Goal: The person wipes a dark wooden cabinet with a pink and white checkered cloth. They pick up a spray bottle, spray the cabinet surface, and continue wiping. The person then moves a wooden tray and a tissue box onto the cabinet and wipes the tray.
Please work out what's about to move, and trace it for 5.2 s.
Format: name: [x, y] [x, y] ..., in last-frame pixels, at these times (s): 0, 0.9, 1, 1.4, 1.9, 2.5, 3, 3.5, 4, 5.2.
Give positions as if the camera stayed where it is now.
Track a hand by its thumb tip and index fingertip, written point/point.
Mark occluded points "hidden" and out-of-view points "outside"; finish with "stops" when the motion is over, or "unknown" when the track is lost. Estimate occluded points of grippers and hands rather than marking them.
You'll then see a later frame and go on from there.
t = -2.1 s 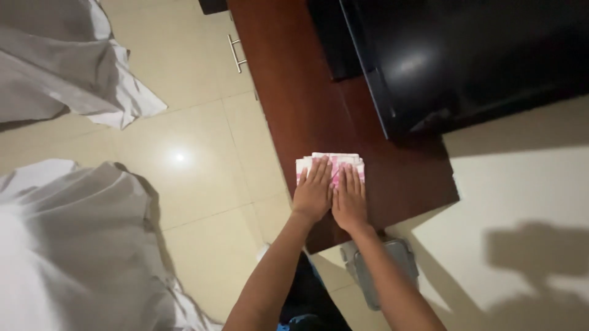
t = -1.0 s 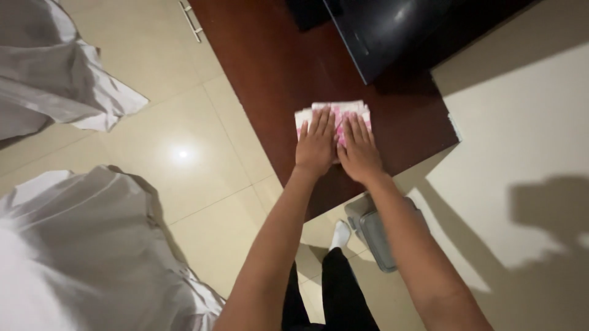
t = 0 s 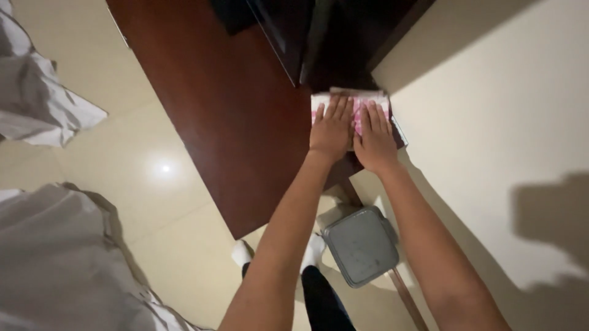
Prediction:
pink and white checkered cloth: [352, 113] [238, 171] [244, 180] [297, 181] [335, 160] [239, 186] [228, 171] [218, 170] [199, 129] outside
left hand: [351, 126]/[350, 99] [242, 186]/[228, 165] [250, 194]/[235, 174] [302, 192]/[290, 169] [339, 174]/[331, 149] [244, 204]/[231, 183] [231, 189]/[217, 165] [215, 190]/[204, 165] [194, 147]/[184, 121] [119, 7]/outside
right hand: [355, 134]/[364, 106] [252, 190]/[248, 161] [259, 197]/[254, 168] [308, 200]/[308, 170] [343, 184]/[346, 154] [252, 209]/[247, 177] [240, 191]/[236, 161] [231, 194]/[230, 164] [212, 156]/[211, 126] [141, 30]/outside

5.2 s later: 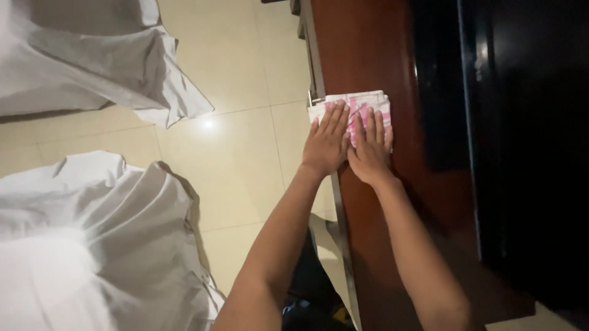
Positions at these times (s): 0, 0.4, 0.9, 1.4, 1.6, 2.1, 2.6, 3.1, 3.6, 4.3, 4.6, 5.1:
pink and white checkered cloth: [352, 118] [342, 64] outside outside outside outside outside outside outside outside outside outside
left hand: [348, 137]/[347, 110] [339, 85]/[339, 58] [318, 13]/outside outside outside outside outside outside outside outside outside outside
right hand: [347, 146]/[357, 116] [341, 99]/[351, 68] [328, 30]/outside outside outside outside outside outside outside outside outside outside

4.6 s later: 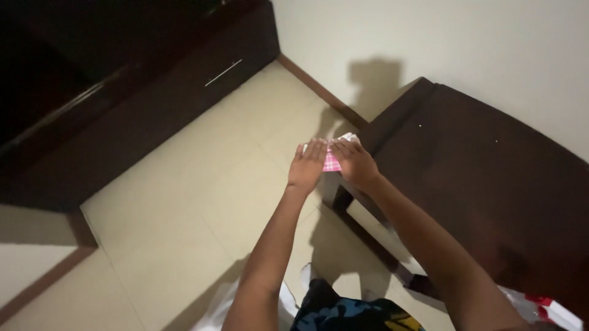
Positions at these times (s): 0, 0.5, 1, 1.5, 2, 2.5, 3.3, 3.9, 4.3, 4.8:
pink and white checkered cloth: [330, 154] [328, 147] [352, 196] [382, 276] outside outside outside outside outside hidden
left hand: [319, 160]/[324, 141] [313, 151]/[322, 132] [336, 198]/[340, 177] [363, 273]/[362, 250] outside outside outside outside outside outside
right hand: [339, 158]/[331, 145] [339, 155]/[332, 137] [362, 199]/[349, 179] [392, 269]/[373, 252] outside outside outside outside outside outside

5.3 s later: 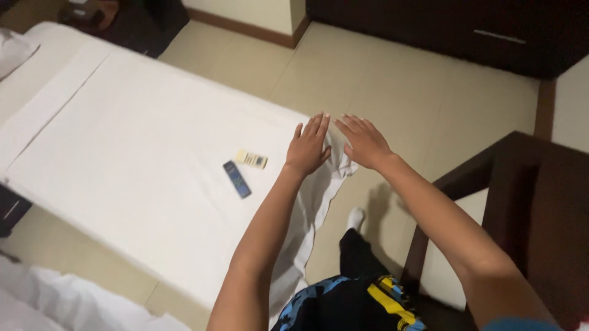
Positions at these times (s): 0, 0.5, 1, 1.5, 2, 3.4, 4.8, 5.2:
left hand: [329, 150]/[325, 114] [375, 40]/[378, 0] outside outside outside outside outside outside
right hand: [346, 145]/[336, 119] [395, 34]/[384, 3] outside outside outside outside outside outside

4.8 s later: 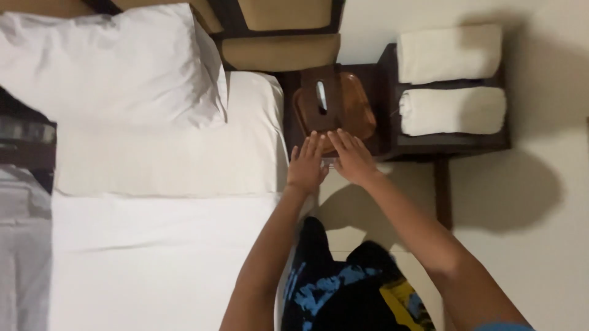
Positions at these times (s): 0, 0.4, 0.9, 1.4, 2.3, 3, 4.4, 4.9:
dark brown tissue box: [321, 97] [321, 97] [321, 97] [321, 97] [298, 114] [294, 136] [287, 111] [418, 105]
wooden tray: [336, 110] [336, 110] [336, 110] [336, 110] [330, 108] [330, 109] [362, 107] [472, 131]
left hand: [326, 167]/[321, 135] [321, 149]/[319, 121] [338, 139]/[331, 113] [333, 145]/[325, 126] [307, 147]/[309, 125] [309, 174]/[305, 147] [299, 163]/[299, 125] [404, 178]/[431, 127]
right hand: [335, 160]/[331, 131] [331, 150]/[331, 124] [350, 137]/[345, 110] [352, 149]/[350, 131] [344, 147]/[335, 138] [339, 147]/[334, 143] [364, 146]/[349, 134] [454, 184]/[445, 162]

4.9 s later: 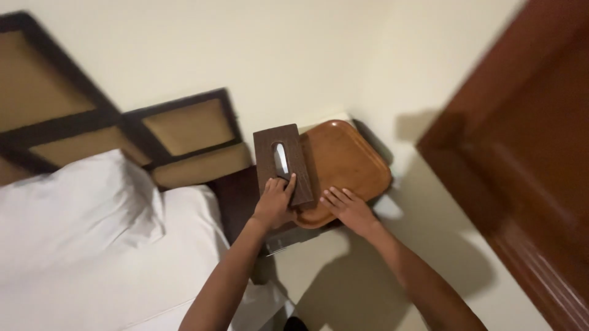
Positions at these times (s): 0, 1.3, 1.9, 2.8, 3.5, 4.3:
dark brown tissue box: [283, 165] outside outside hidden hidden hidden
wooden tray: [333, 172] outside outside hidden hidden hidden
left hand: [294, 215]/[292, 174] outside outside unknown
right hand: [338, 210]/[323, 197] outside outside unknown

